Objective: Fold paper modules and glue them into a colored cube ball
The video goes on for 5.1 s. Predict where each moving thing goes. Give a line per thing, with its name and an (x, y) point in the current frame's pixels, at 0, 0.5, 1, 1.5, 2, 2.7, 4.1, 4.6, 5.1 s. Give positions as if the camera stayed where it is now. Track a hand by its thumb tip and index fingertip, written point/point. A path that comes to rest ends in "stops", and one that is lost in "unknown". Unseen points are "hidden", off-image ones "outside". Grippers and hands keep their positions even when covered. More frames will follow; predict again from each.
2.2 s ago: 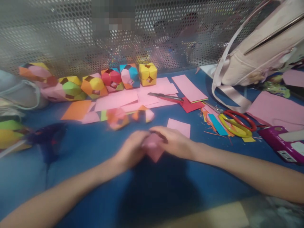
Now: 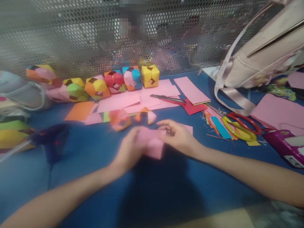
left hand: (149, 140)/(147, 133) (147, 136)/(146, 137) (148, 142)/(146, 132) (143, 135)/(144, 132) (146, 134)/(149, 131) (148, 140)/(147, 133) (151, 139)/(152, 145) (150, 137)/(151, 138) (147, 135)/(149, 137)
right hand: (158, 137)/(155, 126) (159, 137)/(156, 128) (156, 143)/(154, 135) (153, 131)/(153, 128) (153, 130)/(156, 131) (153, 140)/(152, 134) (152, 136)/(155, 138) (150, 136)/(152, 137) (149, 138)/(152, 143)

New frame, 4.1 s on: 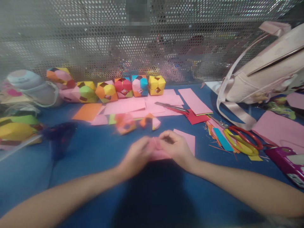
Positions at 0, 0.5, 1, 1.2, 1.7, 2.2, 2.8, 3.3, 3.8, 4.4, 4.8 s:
pink paper square, creased into a module: (157, 149) (153, 147) (152, 151) (151, 149) (152, 148) (153, 147) (153, 146) (153, 148) (154, 150) (152, 149) (154, 151)
left hand: (155, 144)/(155, 150) (154, 142)/(155, 143) (152, 140)/(153, 142) (150, 139)/(153, 141) (151, 139)/(151, 141) (153, 142)/(153, 142) (148, 146)/(152, 142) (151, 141)/(154, 145) (153, 144)/(154, 148) (151, 143)/(154, 145) (150, 147)/(154, 148)
right hand: (156, 141)/(159, 143) (155, 141)/(156, 142) (154, 143)/(155, 148) (153, 142)/(154, 147) (155, 141)/(157, 147) (154, 142)/(157, 146) (154, 144)/(155, 144) (158, 141)/(154, 144) (155, 143)/(155, 146) stops

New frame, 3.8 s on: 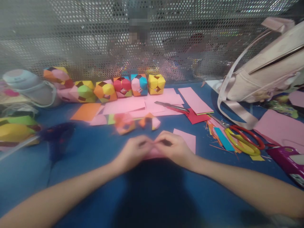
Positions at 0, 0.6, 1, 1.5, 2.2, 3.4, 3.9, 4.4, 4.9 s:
pink paper square, creased into a module: (154, 151) (152, 149) (154, 151) (153, 150) (151, 149) (151, 147) (151, 148) (150, 149) (151, 145)
left hand: (152, 145)/(154, 148) (150, 143)/(154, 146) (150, 147)/(154, 149) (152, 143)/(154, 147) (152, 143)/(154, 145) (153, 141)/(153, 143) (152, 142)/(153, 145) (127, 114)/(131, 113) (151, 139)/(156, 140)
right hand: (155, 143)/(154, 146) (160, 144)/(152, 148) (158, 144)/(154, 147) (158, 144)/(153, 147) (159, 146)/(150, 146) (157, 141)/(155, 143) (156, 142)/(154, 143) (156, 141)/(154, 145) (158, 139)/(155, 140)

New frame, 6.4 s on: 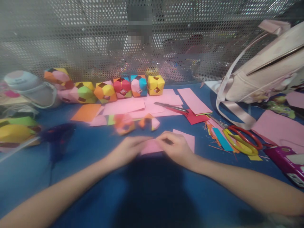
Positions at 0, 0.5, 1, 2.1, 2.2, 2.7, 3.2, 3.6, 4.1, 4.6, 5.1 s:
pink paper square, creased into a module: (152, 147) (151, 153) (152, 147) (154, 151) (154, 151) (154, 149) (154, 153) (157, 160) (153, 146) (152, 143) (151, 149)
left hand: (148, 144)/(153, 139) (151, 147)/(152, 152) (147, 145)/(145, 146) (149, 146)/(148, 146) (149, 148)/(150, 146) (150, 143)/(150, 147) (152, 144)/(151, 149) (151, 150)/(152, 156) (148, 143)/(146, 145) (148, 141)/(146, 144) (151, 145)/(147, 147)
right hand: (158, 140)/(158, 147) (156, 146)/(154, 151) (156, 142)/(158, 144) (154, 143)/(153, 145) (155, 143)/(153, 145) (154, 142)/(157, 149) (154, 143)/(153, 147) (153, 147)/(153, 152) (155, 140)/(156, 146) (154, 144)/(155, 138) (157, 144)/(157, 151)

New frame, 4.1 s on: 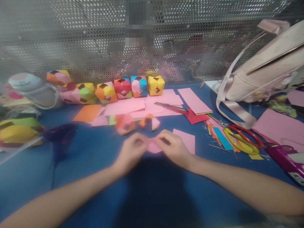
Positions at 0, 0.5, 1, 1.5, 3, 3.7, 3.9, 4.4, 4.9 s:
left hand: (148, 142)/(147, 145) (149, 141)/(146, 144) (152, 144)/(148, 146) (151, 146)/(150, 146) (152, 143)/(152, 145) (148, 145)/(149, 145) (150, 146)/(151, 148) (152, 144)/(153, 139) (152, 143)/(156, 143)
right hand: (156, 140)/(156, 146) (154, 144)/(155, 138) (158, 144)/(158, 150) (153, 144)/(154, 145) (155, 143)/(157, 149) (155, 143)/(156, 148) (155, 144)/(155, 148) (157, 141)/(156, 146) (157, 143)/(158, 149)

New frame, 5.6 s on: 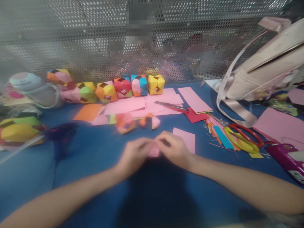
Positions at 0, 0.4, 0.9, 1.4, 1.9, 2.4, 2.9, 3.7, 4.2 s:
pink paper square, creased into a module: (154, 150) (153, 150) (152, 149) (149, 143) (145, 136) (145, 134) (145, 134) (145, 134) hidden
flat pink paper square: (185, 139) (185, 139) (185, 139) (184, 141) (183, 142) (184, 141) (184, 142) (160, 145) (160, 141)
left hand: (152, 144)/(156, 145) (152, 144)/(155, 144) (150, 144)/(156, 142) (144, 140)/(151, 139) (143, 138)/(147, 129) (149, 152)/(158, 151) (152, 155)/(159, 156) (149, 141)/(150, 145) (152, 144)/(151, 132)
right hand: (156, 141)/(156, 146) (156, 142)/(159, 150) (157, 142)/(161, 151) (161, 135)/(160, 134) (183, 136)/(171, 130) (183, 136)/(177, 134) (183, 140)/(173, 133) (165, 130)/(174, 136) (161, 136)/(162, 138)

